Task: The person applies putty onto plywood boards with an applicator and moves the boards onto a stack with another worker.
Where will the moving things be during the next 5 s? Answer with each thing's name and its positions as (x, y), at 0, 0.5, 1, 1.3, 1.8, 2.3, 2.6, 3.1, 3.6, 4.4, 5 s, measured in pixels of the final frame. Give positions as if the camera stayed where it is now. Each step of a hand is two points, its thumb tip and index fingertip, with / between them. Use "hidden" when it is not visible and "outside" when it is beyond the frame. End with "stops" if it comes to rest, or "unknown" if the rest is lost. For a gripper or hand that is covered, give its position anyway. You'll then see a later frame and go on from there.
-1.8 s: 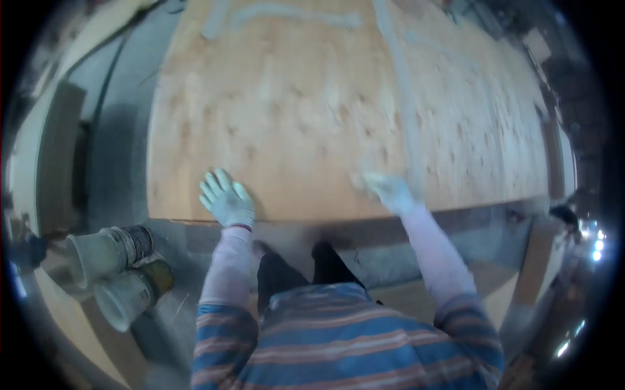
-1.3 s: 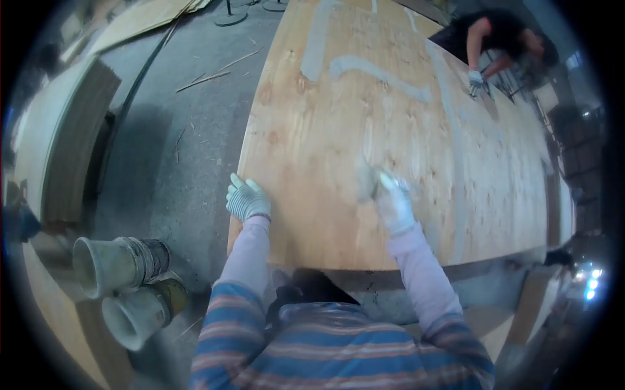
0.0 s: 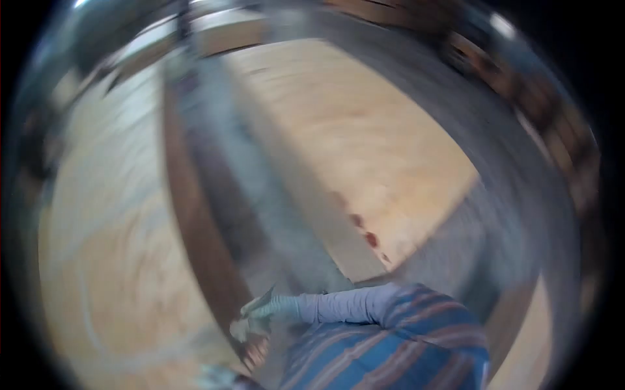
putty scraper loaded with putty: (248, 316) (434, 228) (429, 207) (434, 178) (414, 184) (362, 220) (412, 220) (350, 219) (340, 159) (365, 111) (279, 124)
left hand: (202, 342)/(188, 346) (331, 211)/(328, 201) (351, 183)/(350, 174) (355, 172)/(353, 162) (357, 171)/(354, 162) (341, 165)/(342, 155) (329, 159)/(329, 149) (330, 158)/(330, 148) (303, 126)/(305, 119) (303, 104)/(303, 97) (301, 105)/(303, 100)
right hand: (253, 314)/(243, 312) (443, 230)/(434, 220) (438, 207)/(436, 205) (442, 179)/(441, 176) (413, 187)/(413, 184) (364, 222)/(365, 223) (415, 219)/(417, 220) (349, 221)/(352, 220) (342, 159)/(345, 160) (369, 107)/(370, 110) (279, 124)/(284, 125)

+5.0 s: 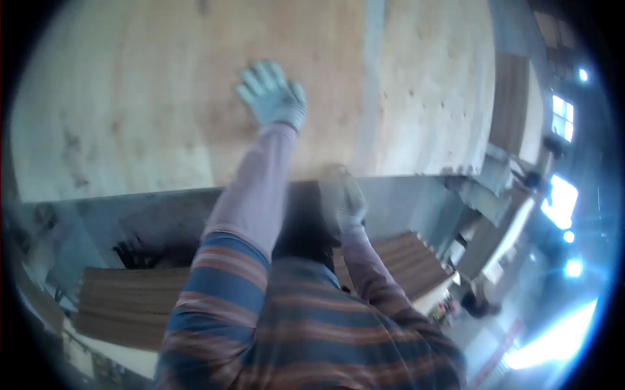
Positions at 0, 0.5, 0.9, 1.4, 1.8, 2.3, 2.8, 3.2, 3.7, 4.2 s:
putty scraper loaded with putty: (334, 178) (115, 27) outside (111, 204) (99, 64) (110, 170) (22, 213) hidden hidden hidden
left hand: (293, 84)/(274, 64) (72, 158)/(60, 156) (75, 156)/(62, 155) (73, 155)/(61, 149) (45, 174)/(37, 170) (46, 171)/(39, 167) (19, 174)/(17, 166) (16, 174)/(15, 174) stops
right hand: (350, 189)/(352, 178) (123, 15)/(120, 10) outside (117, 211)/(110, 198) (98, 59)/(104, 51) (110, 174)/(109, 164) (18, 207)/(21, 200) unknown

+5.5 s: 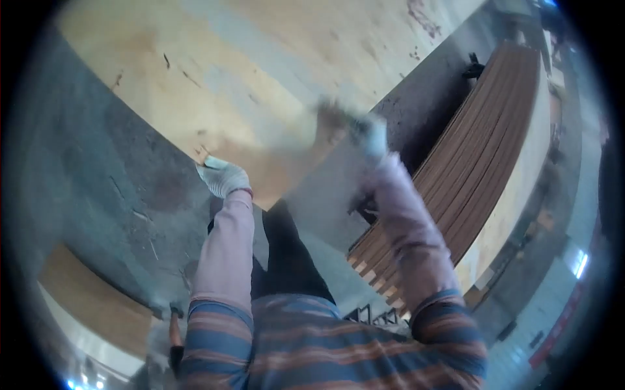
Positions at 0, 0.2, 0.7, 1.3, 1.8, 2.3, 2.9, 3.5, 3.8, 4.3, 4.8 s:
putty scraper loaded with putty: (338, 120) (300, 196) (318, 370) (279, 344) hidden hidden hidden hidden hidden hidden hidden
plywood sheet with red stains: (293, 39) (293, 39) (293, 39) (293, 39) (293, 39) outside outside (533, 146) (475, 71) hidden (497, 275)
left hand: (206, 154)/(200, 154) (207, 158)/(210, 160) (222, 240)/(223, 227) (272, 271)/(260, 262) (301, 194)/(289, 192) (312, 209)/(300, 202) (178, 152)/(169, 141) (251, 150)/(238, 123) (273, 183)/(262, 149) (393, 329)/(405, 317) (374, 289)/(365, 272)
right hand: (343, 119)/(338, 106) (304, 203)/(298, 192) (322, 372)/(318, 369) (281, 344)/(271, 339) (345, 337)/(339, 332) (389, 247)/(374, 236) (412, 249)/(404, 246) (433, 365)/(424, 355) (365, 279)/(350, 270) (335, 264)/(319, 251) (361, 297)/(352, 290)

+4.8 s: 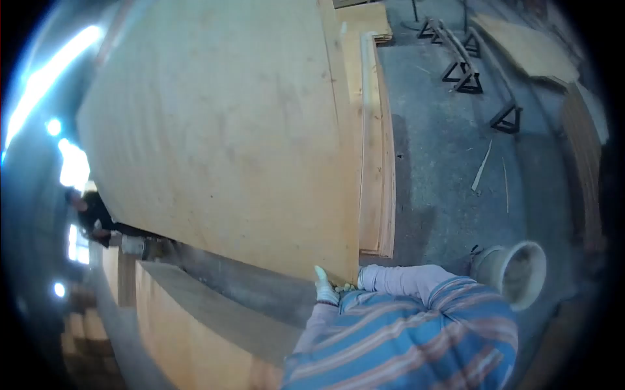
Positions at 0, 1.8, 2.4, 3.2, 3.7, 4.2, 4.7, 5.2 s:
putty scraper loaded with putty: hidden hidden (507, 281) (350, 104) (319, 196) (224, 191) (244, 118) (195, 216)
plywood sheet with red stains: (210, 132) (256, 162) stops
left hand: (315, 265)/(320, 267) (415, 314)/(404, 307) (355, 320)/(340, 314) (279, 207)/(267, 199) (279, 209)/(267, 199) (213, 198)/(210, 195) (188, 202)/(183, 197) (188, 202)/(185, 198)
right hand: (331, 267)/(328, 285) (491, 289)/(486, 288) (507, 279)/(505, 276) (352, 95)/(354, 93) (319, 198)/(318, 193) (222, 190)/(228, 182) (242, 118)/(244, 116) (196, 219)/(195, 212)

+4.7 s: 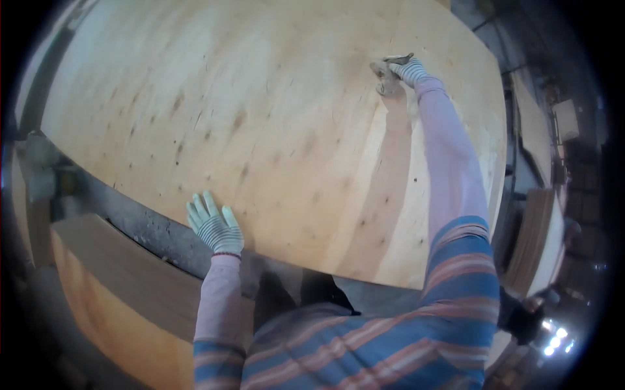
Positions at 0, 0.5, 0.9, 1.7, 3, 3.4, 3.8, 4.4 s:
putty scraper loaded with putty: (388, 71) (293, 268) (161, 129) (102, 143) (68, 67) (42, 133) (49, 116) (31, 216)
left hand: (225, 208)/(206, 192) (228, 210)/(208, 192) (110, 142)/(102, 131) (89, 141)/(84, 133) (50, 118)/(48, 114) (45, 111)/(44, 108) (51, 110)/(52, 109) (38, 185)/(38, 185)
right hand: (389, 70)/(385, 64) (301, 277)/(300, 265) (162, 124)/(170, 110) (102, 146)/(104, 139) (67, 68)/(69, 66) (40, 135)/(42, 130) (47, 120)/(49, 117) (30, 218)/(33, 219)

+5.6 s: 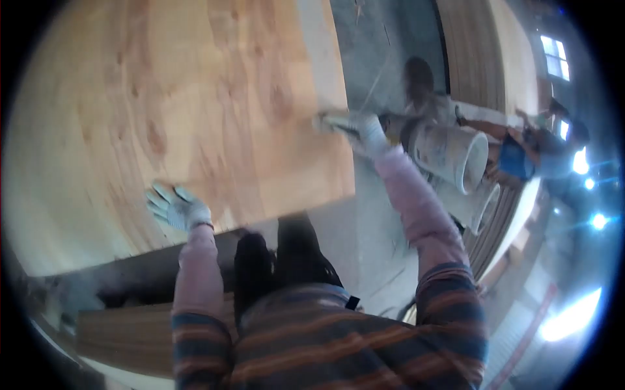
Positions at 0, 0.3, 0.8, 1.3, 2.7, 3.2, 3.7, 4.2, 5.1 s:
putty scraper loaded with putty: (330, 123) (322, 220) (63, 91) (85, 217) (38, 254) (27, 263) (26, 203) hidden (28, 277)
left hand: (177, 185)/(154, 181) (183, 191)/(160, 184) (83, 246)/(75, 247) (88, 244)/(78, 246) (44, 264)/(40, 264) (27, 251)/(24, 248) (28, 247)/(25, 245) unknown
right hand: (334, 124)/(326, 116) (318, 221)/(318, 210) (64, 83)/(65, 81) (86, 221)/(82, 213) (40, 256)/(36, 253) (24, 262)/(24, 254) (26, 208)/(26, 202) unknown

